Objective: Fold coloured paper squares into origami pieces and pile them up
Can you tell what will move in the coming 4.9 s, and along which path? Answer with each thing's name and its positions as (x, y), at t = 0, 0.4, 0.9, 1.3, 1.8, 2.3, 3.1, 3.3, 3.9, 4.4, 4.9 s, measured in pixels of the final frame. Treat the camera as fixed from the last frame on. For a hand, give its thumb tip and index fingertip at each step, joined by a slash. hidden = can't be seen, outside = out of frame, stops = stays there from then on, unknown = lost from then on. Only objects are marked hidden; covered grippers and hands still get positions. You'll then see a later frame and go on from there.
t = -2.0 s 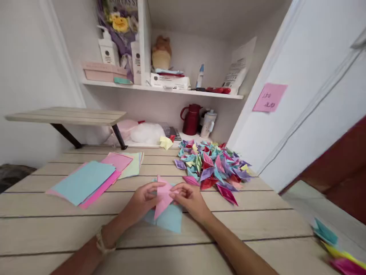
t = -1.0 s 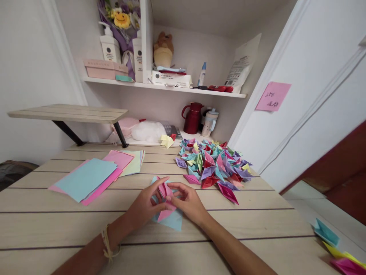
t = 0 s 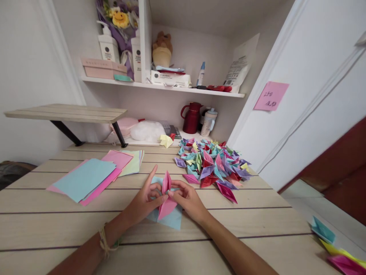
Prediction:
pink origami paper: (166, 197) (165, 196) (163, 198) (169, 193) (170, 189) (170, 198) (167, 191) (167, 193) (172, 193) (166, 187) (166, 191)
left hand: (167, 195)/(155, 167) (164, 194)/(163, 175) (161, 194)/(163, 190) (163, 195)/(167, 186) (162, 195)/(163, 186) (165, 196)/(163, 189) (165, 203)/(166, 183) (161, 190)/(162, 186) (164, 191)/(161, 190) (159, 185)/(158, 182) (157, 188)/(161, 190)
right hand: (170, 194)/(168, 185) (168, 194)/(167, 183) (171, 199)/(166, 183) (174, 190)/(172, 181) (178, 187)/(173, 185) (176, 185)/(176, 194) (175, 193)/(172, 184) (172, 198)/(171, 178) (174, 191)/(180, 182) (175, 189)/(172, 178) (176, 191)/(169, 188)

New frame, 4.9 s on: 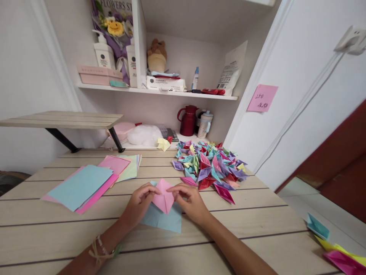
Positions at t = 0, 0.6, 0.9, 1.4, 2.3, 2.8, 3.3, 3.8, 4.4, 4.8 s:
left hand: (155, 193)/(159, 194) (159, 195)/(161, 196) (165, 200)/(166, 198) (163, 203)/(163, 202) (163, 198)/(163, 192) (164, 197)/(161, 187) (162, 197)/(159, 186) (159, 193)/(160, 197) (162, 199)/(164, 196) (163, 200)/(161, 187)
right hand: (174, 195)/(167, 192) (171, 199)/(166, 197) (170, 197)/(169, 199) (170, 198)/(167, 200) (173, 195)/(172, 196) (176, 199)/(165, 192) (167, 201)/(165, 186) (170, 200)/(166, 191) (171, 194)/(169, 192) (168, 199)/(165, 186)

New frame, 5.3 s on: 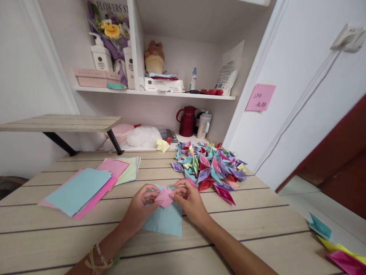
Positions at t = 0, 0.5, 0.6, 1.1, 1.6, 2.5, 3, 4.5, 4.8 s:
pink origami paper: (164, 198) (164, 197) (165, 197) (164, 199) (165, 205) (164, 206) (161, 208) (164, 199) (165, 197)
left hand: (162, 202)/(158, 193) (162, 204)/(156, 189) (163, 209)/(159, 195) (160, 200)/(160, 192) (163, 204)/(166, 195) (162, 200)/(165, 194) (161, 200)/(163, 198) (163, 201)/(166, 197) (161, 200)/(163, 199)
right hand: (171, 196)/(175, 187) (169, 201)/(168, 191) (170, 199)/(170, 191) (171, 199)/(167, 190) (173, 201)/(165, 195) (169, 201)/(169, 193) (167, 211)/(162, 202) (170, 198)/(168, 196) (172, 198)/(169, 197)

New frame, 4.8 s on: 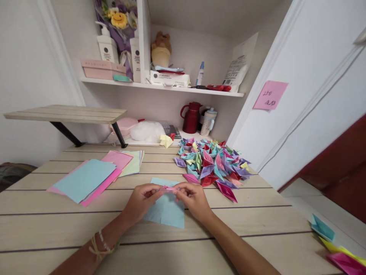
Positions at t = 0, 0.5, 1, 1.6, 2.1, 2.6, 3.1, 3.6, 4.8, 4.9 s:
pink origami paper: (168, 189) (169, 184) (169, 188) (166, 192) (168, 197) (169, 195) (167, 198) (166, 198) (167, 191) (168, 191)
left hand: (163, 192)/(166, 192) (162, 193)/(164, 184) (165, 191)/(167, 197) (164, 193)/(168, 187) (166, 193)/(165, 200) (167, 197)/(168, 193) (167, 196)/(169, 199) (164, 192)/(166, 197) (169, 201)/(172, 190) (170, 201)/(173, 189)
right hand: (175, 192)/(172, 190) (176, 190)/(174, 188) (174, 190)/(173, 186) (170, 196)/(166, 196) (171, 201)/(168, 193) (175, 199)/(168, 192) (171, 195)/(168, 196) (171, 194)/(169, 196) (170, 195)/(168, 192) (170, 194)/(169, 192)

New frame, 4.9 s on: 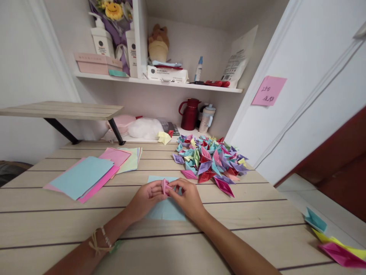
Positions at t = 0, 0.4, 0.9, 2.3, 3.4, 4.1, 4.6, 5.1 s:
pink origami paper: (165, 187) (162, 188) (160, 185) (204, 154) stops
light blue paper square: (165, 203) (165, 203) (165, 203) (165, 203) (164, 200) (167, 185) (161, 185) (162, 189)
large light blue paper sheet: (81, 176) (81, 176) (81, 176) (81, 176) (71, 179) stops
left hand: (168, 196)/(170, 185) (167, 196)/(165, 189) (164, 187)/(162, 189) (127, 168)/(123, 159) (127, 171)/(128, 166) (154, 180)/(152, 179) (158, 185)/(158, 182) unknown

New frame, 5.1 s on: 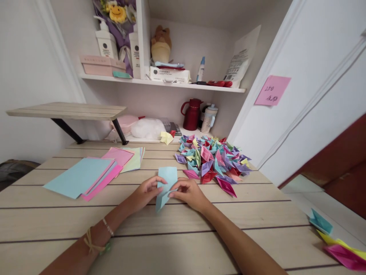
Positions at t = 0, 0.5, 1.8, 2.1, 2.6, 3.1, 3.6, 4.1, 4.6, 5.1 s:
light blue paper square: (166, 186) (170, 179) (167, 183) (166, 185) (166, 185) (168, 189) (167, 192) (167, 189) stops
right hand: (170, 198)/(170, 195) (177, 182)/(181, 164) (172, 188)/(175, 178) (173, 184)/(172, 180) (174, 183)/(170, 183) (174, 183)/(171, 177) (170, 187)/(166, 180) (171, 186)/(167, 177) (165, 199)/(169, 173) (171, 189)/(173, 169)

